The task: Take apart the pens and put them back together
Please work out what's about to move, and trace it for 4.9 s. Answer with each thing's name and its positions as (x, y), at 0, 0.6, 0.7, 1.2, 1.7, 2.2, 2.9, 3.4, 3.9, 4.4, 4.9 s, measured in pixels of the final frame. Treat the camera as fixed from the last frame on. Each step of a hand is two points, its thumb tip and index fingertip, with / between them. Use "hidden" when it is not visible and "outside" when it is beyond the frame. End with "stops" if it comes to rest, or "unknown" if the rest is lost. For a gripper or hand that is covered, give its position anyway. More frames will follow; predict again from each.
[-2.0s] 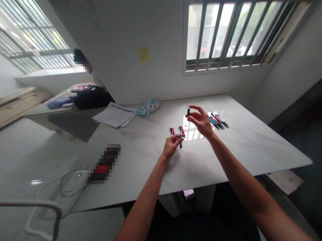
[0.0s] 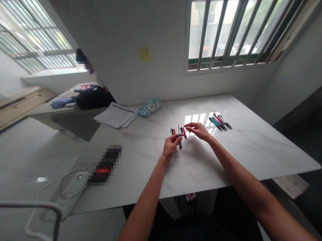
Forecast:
teal pen barrel: (180, 142) (180, 142) (179, 137) (170, 136) (171, 137) (166, 137) (173, 136) (181, 125) (187, 124) (188, 128) (187, 127)
thin ink refill: (179, 129) (182, 130) (187, 126) (181, 143) (183, 144) (193, 134) (192, 132) hidden hidden hidden hidden
left hand: (183, 137)/(184, 135) (185, 140)/(185, 138) (183, 138)/(183, 137) (178, 135)/(177, 135) (181, 137)/(178, 135) (177, 135)/(174, 134) (180, 135)/(179, 135) (183, 127)/(183, 127) (187, 126)/(186, 125) stops
right hand: (186, 128)/(184, 128) (182, 134)/(182, 134) (186, 128)/(185, 128) (180, 142)/(179, 141) (181, 142)/(180, 142) (191, 131)/(191, 129) (193, 130)/(190, 130) (189, 130)/(190, 128) (190, 129)/(190, 127) (193, 128)/(190, 128) (193, 129)/(190, 128)

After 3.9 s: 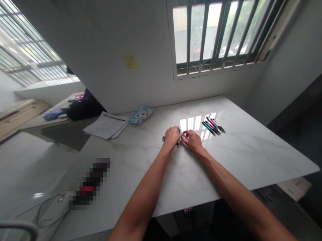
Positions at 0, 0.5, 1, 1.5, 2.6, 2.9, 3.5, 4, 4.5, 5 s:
teal pen barrel: (179, 131) (181, 135) (180, 134) hidden (176, 128) (164, 134) (171, 147) (180, 145) (194, 130) (190, 137)
left hand: (180, 134)/(179, 132) (178, 136)/(177, 135) (180, 135)/(178, 134) (176, 133)/(176, 132) (180, 131)/(178, 126) (167, 134)/(169, 133) (166, 140)/(164, 139) (180, 149)/(178, 145) (176, 146)/(174, 145) (174, 144)/(174, 144)
right hand: (182, 136)/(183, 134) (186, 135)/(183, 135) (186, 135)/(183, 135) (186, 136)/(184, 135) (187, 136)/(184, 134) (187, 135)/(183, 133) (175, 151)/(176, 148) (184, 137)/(183, 135) (198, 129)/(199, 127) (194, 138)/(193, 138)

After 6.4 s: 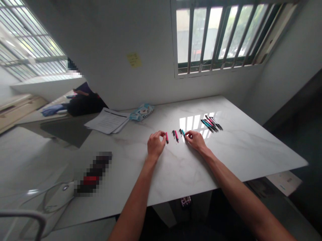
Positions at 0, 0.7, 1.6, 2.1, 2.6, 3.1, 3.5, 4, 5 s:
teal pen barrel: (207, 125) (207, 125) (174, 138) (174, 144) (171, 153) (170, 151) (168, 146) (173, 146) (174, 148)
left hand: (164, 136)/(166, 135) (161, 140)/(163, 139) (174, 142)/(174, 138) (176, 143)/(176, 143) (174, 142)/(174, 144) (170, 143)/(171, 142) (168, 141)/(169, 136) (177, 145)/(175, 144) (176, 146)/(176, 143)
right hand: (187, 136)/(185, 136) (212, 130)/(213, 129) (174, 136)/(178, 143) (175, 140)/(176, 137) (173, 142)/(173, 135) (186, 124)/(185, 121) (186, 128)/(185, 125) (167, 139)/(177, 144) (172, 143)/(170, 135)

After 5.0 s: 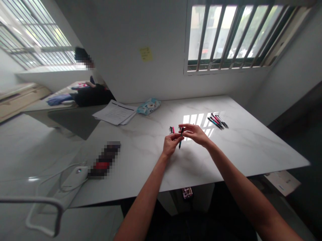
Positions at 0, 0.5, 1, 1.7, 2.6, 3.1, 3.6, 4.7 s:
teal pen barrel: (180, 141) (180, 140) (180, 140) (181, 141) (181, 141) (180, 141) (173, 134) (168, 135)
black pen cap with clip: (181, 130) (181, 131) (180, 129) (195, 111) (194, 125) stops
thin ink refill: hidden hidden hidden hidden hidden hidden (195, 117) (201, 124)
left hand: (184, 138)/(183, 136) (184, 138)/(183, 136) (183, 137)/(182, 135) (184, 137)/(183, 135) (185, 137)/(184, 136) (184, 136)/(183, 135) (178, 132)/(180, 132) (176, 131)/(175, 131)
right hand: (181, 134)/(178, 127) (181, 135)/(179, 127) (180, 134)/(179, 127) (193, 114)/(194, 108) (195, 126)/(194, 124) (182, 133)/(180, 133) (193, 120)/(192, 120) (198, 123)/(198, 121)

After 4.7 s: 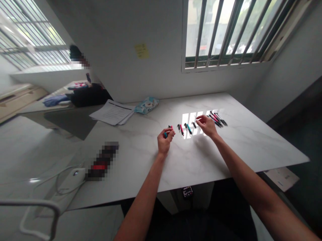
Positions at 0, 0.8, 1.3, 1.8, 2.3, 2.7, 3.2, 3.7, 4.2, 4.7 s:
teal pen barrel: (166, 135) (181, 124) hidden hidden hidden hidden (175, 136) (179, 132) (192, 126) (200, 124)
thin ink refill: (199, 123) (198, 127) hidden hidden hidden hidden (198, 130) stops
left hand: (174, 131)/(173, 131) (185, 124)/(185, 123) (192, 121)/(191, 118) (190, 124)/(190, 124) (192, 124)/(191, 124) (195, 123)/(193, 120) (176, 130)/(178, 126) (176, 132)/(174, 131) (183, 136)/(182, 135) (186, 138)/(184, 138)
right hand: (196, 121)/(196, 120) (200, 124)/(198, 124) (198, 125)/(196, 125) (198, 125)/(196, 125) (198, 125)/(196, 125) (198, 125)/(197, 125) (201, 123)/(199, 122) (185, 135)/(187, 134) (195, 122)/(197, 120) (203, 128)/(202, 126)

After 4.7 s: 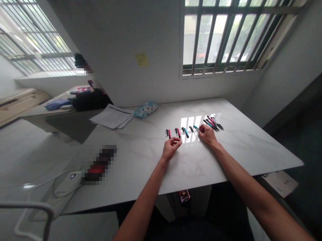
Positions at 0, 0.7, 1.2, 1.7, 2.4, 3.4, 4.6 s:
bunch of assorted pens: (213, 123) (213, 123) (213, 123) (213, 123) (210, 120) (188, 119) (175, 118)
left hand: (182, 142)/(180, 142) (189, 133)/(192, 133) (190, 130)/(192, 127) (177, 131)/(177, 129) (157, 134)/(158, 132) stops
right hand: (201, 132)/(200, 131) (198, 130)/(196, 131) (197, 131)/(195, 132) (196, 132)/(195, 132) (209, 123)/(213, 120) (188, 121)/(187, 115) (178, 116)/(178, 118)

